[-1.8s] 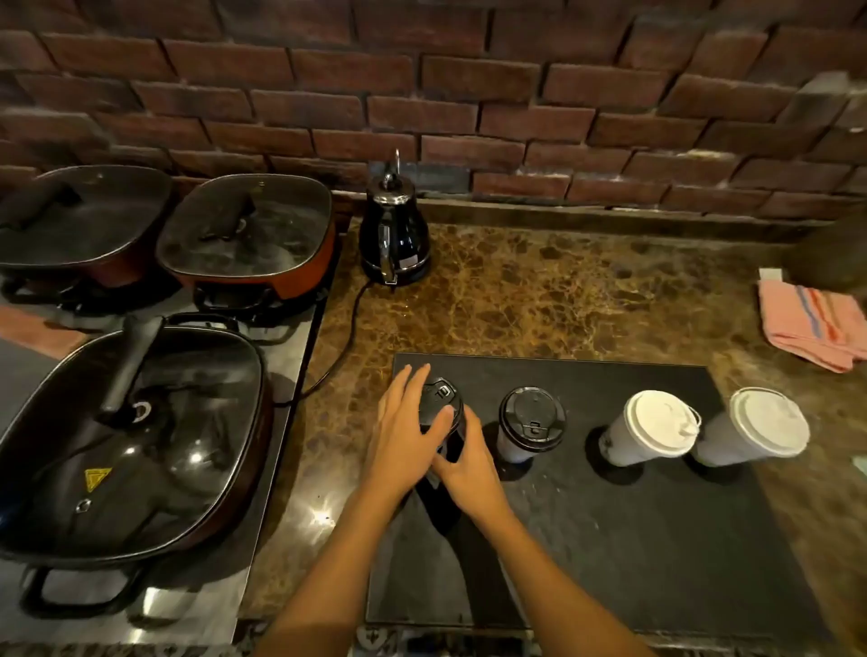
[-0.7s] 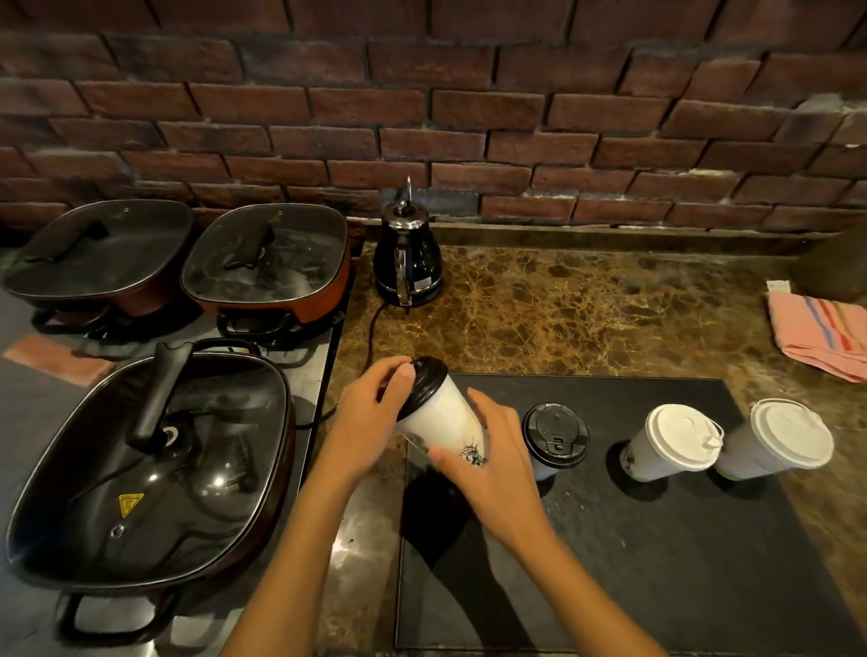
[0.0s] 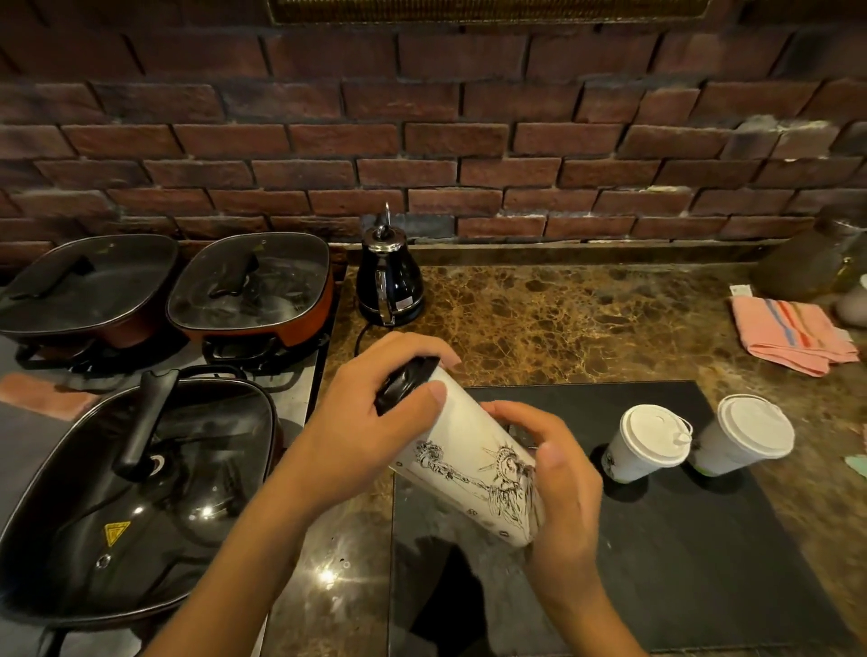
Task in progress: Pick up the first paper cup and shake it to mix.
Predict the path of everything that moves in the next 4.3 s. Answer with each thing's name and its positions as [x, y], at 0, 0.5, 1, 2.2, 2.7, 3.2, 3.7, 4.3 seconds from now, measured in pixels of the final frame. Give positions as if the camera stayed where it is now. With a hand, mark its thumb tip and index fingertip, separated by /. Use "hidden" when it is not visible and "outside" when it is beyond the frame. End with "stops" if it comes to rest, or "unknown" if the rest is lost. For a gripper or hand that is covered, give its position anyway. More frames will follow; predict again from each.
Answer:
paper cup with black lid: [463, 454] [488, 471] [478, 403] [474, 414] [470, 418] [472, 406] [475, 397] [475, 394]
left hand: [442, 386]/[462, 366] [461, 391]/[489, 365] [430, 329]/[452, 323] [432, 330]/[460, 327] [420, 327]/[449, 327] [419, 317]/[448, 318] [424, 320]/[446, 316] [431, 325]/[448, 318]
right hand: [543, 438]/[496, 409] [560, 455]/[509, 427] [534, 392]/[510, 361] [492, 458]/[482, 381] [466, 479]/[489, 369] [467, 473]/[483, 357] [495, 422]/[496, 350] [512, 393]/[494, 360]

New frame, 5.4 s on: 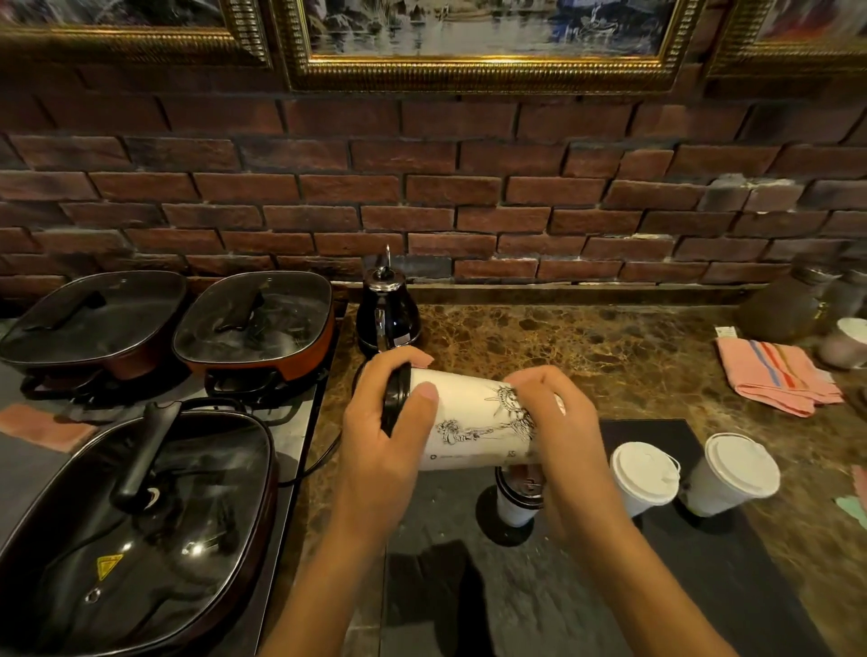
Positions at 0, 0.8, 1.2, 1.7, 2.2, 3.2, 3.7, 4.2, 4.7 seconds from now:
paper cup with black lid: [467, 420] [467, 409] [464, 414] [471, 420] [462, 424] [464, 413] [464, 420] [458, 439] [466, 424]
left hand: [433, 389]/[438, 362] [401, 391]/[448, 385] [414, 396]/[477, 407] [421, 398]/[477, 418] [404, 396]/[458, 402] [393, 382]/[421, 373] [386, 386]/[417, 376] [394, 398]/[429, 399] [382, 392]/[398, 346]
right hand: [508, 384]/[497, 397] [521, 325]/[507, 304] [494, 335]/[476, 311] [499, 345]/[480, 323] [493, 367]/[479, 335] [522, 356]/[500, 355] [522, 353]/[509, 350] [515, 376]/[488, 371] [539, 356]/[500, 363]

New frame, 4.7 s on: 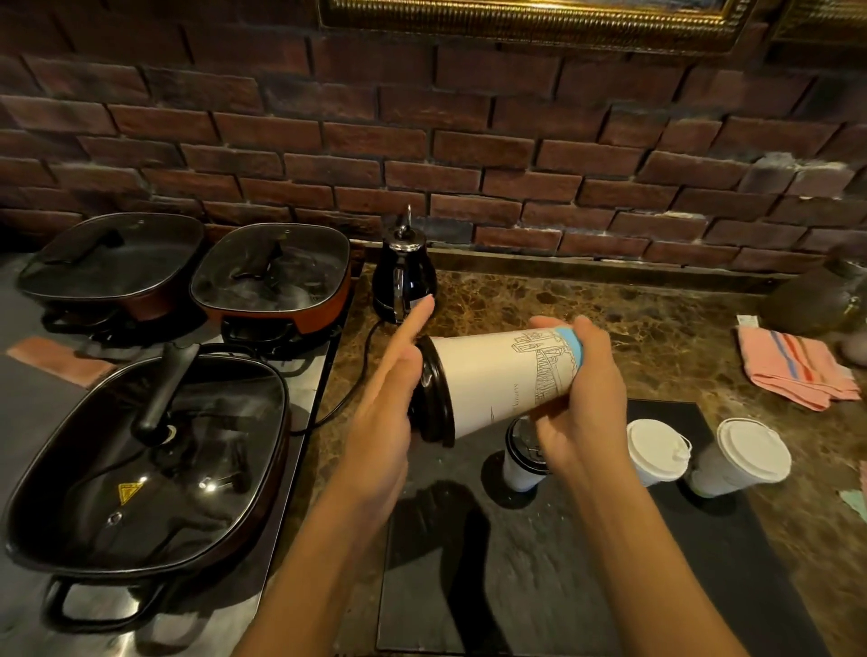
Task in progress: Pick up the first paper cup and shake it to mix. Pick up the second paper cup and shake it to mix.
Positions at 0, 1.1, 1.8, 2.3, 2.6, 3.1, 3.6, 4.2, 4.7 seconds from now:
paper cup with black lid: [494, 379] [434, 400] [437, 438] [436, 441] [438, 439] [486, 430] stops
paper cup with black lid: [524, 456] [524, 456] [524, 456] [524, 456] [524, 456] [524, 456] [524, 456] [535, 442] [577, 405]
left hand: [414, 340]/[430, 296] [401, 383]/[435, 385] [415, 431]/[426, 430] [414, 435]/[424, 432] [412, 433]/[420, 431] [435, 410]/[413, 392] [566, 439]/[545, 402] [571, 446]/[541, 407] [556, 357]/[552, 357]
right hand: [571, 319]/[530, 324] [448, 391]/[433, 380] [459, 434]/[441, 430] [457, 431]/[444, 431] [462, 425]/[451, 428] [516, 441]/[520, 412] [568, 471]/[586, 426] [520, 468]/[530, 434] [587, 436]/[597, 375]

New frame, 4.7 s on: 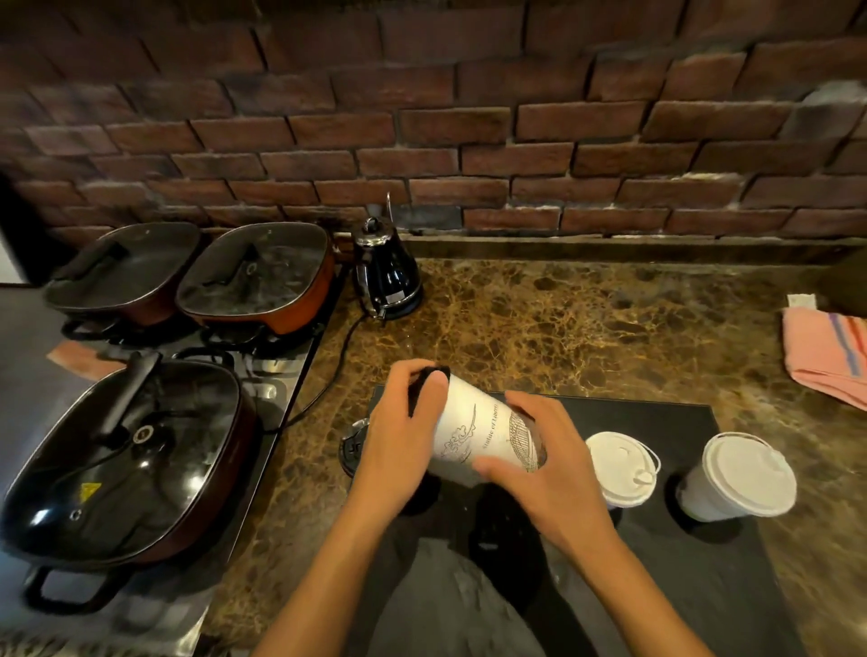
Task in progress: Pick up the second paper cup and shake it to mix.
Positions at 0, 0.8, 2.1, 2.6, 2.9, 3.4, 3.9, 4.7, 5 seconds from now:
paper cup with black lid: [477, 427] [468, 436] [490, 437] [505, 431] [512, 458] [502, 455] [501, 454] [520, 429] [508, 441]
left hand: [441, 376]/[446, 373] [415, 367]/[445, 361] [448, 366]/[476, 365] [479, 396]/[479, 358] [495, 417]/[496, 365] [483, 423]/[488, 377] [464, 396]/[488, 387] [474, 397]/[476, 388] [464, 383]/[503, 399]
right hand: [475, 466]/[503, 392] [475, 479]/[483, 393] [497, 500]/[502, 397] [520, 482]/[520, 385] [536, 479]/[516, 415] [507, 494]/[507, 422] [541, 429]/[523, 415] [590, 363]/[569, 366] [566, 379]/[536, 370]

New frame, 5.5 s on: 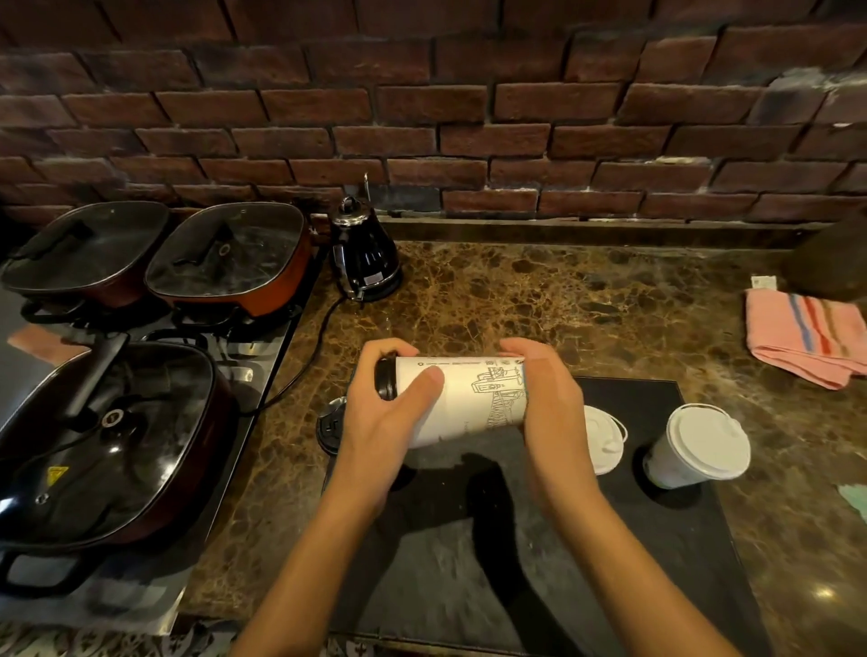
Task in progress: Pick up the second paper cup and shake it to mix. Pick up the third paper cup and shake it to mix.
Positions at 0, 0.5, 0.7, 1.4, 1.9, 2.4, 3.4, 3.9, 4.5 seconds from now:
paper cup with black lid: [458, 397] [461, 407] [458, 403] [465, 424] [469, 447] [441, 440] [451, 446] stops
paper cup with white lid: [603, 440] [603, 440] [603, 440] [603, 440] [603, 440] [603, 440] [603, 440] [603, 440] [572, 425]
left hand: [438, 375]/[423, 353] [450, 401]/[430, 360] [447, 409]/[423, 347] [492, 458]/[472, 378] [451, 447]/[445, 428] [410, 442]/[420, 435] [445, 506]/[458, 510] [587, 432]/[572, 393] [604, 433]/[578, 386]
right hand: [521, 355]/[495, 343] [508, 374]/[488, 380] [502, 367]/[488, 367] [490, 407]/[482, 387] [500, 436]/[481, 426] [467, 429]/[451, 425] [516, 446]/[507, 427] [634, 475]/[638, 436] [555, 476]/[560, 423]

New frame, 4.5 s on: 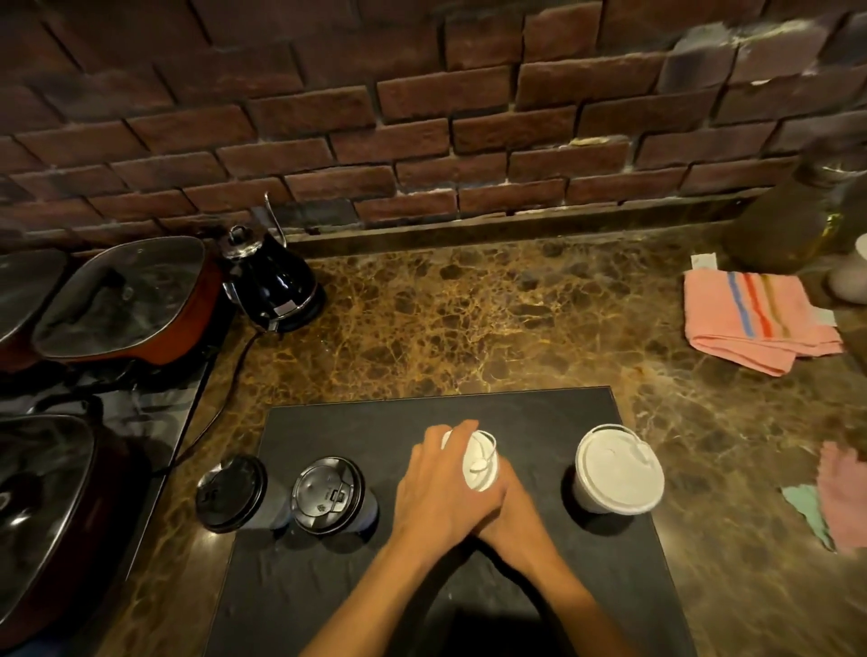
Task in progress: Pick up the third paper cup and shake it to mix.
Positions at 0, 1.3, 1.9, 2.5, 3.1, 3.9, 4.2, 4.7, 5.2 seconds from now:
paper cup with white lid: [474, 463] [420, 435] [430, 439] [427, 442] [424, 437] [433, 426] [432, 427] [425, 411] [428, 423]
left hand: [502, 475]/[478, 418] [406, 388]/[414, 350] [408, 381]/[418, 348] [405, 380]/[415, 358] [399, 383]/[412, 362] [423, 370]/[435, 353] [414, 361]/[427, 349] [398, 343]/[416, 330] [390, 359]/[410, 355]
right hand: [462, 521]/[466, 459] [425, 456]/[423, 398] [440, 441]/[416, 416] [442, 445]/[435, 422] [429, 452]/[428, 392] [424, 487]/[429, 379] [445, 432]/[441, 379] [441, 415]/[429, 370] [454, 403]/[428, 369]

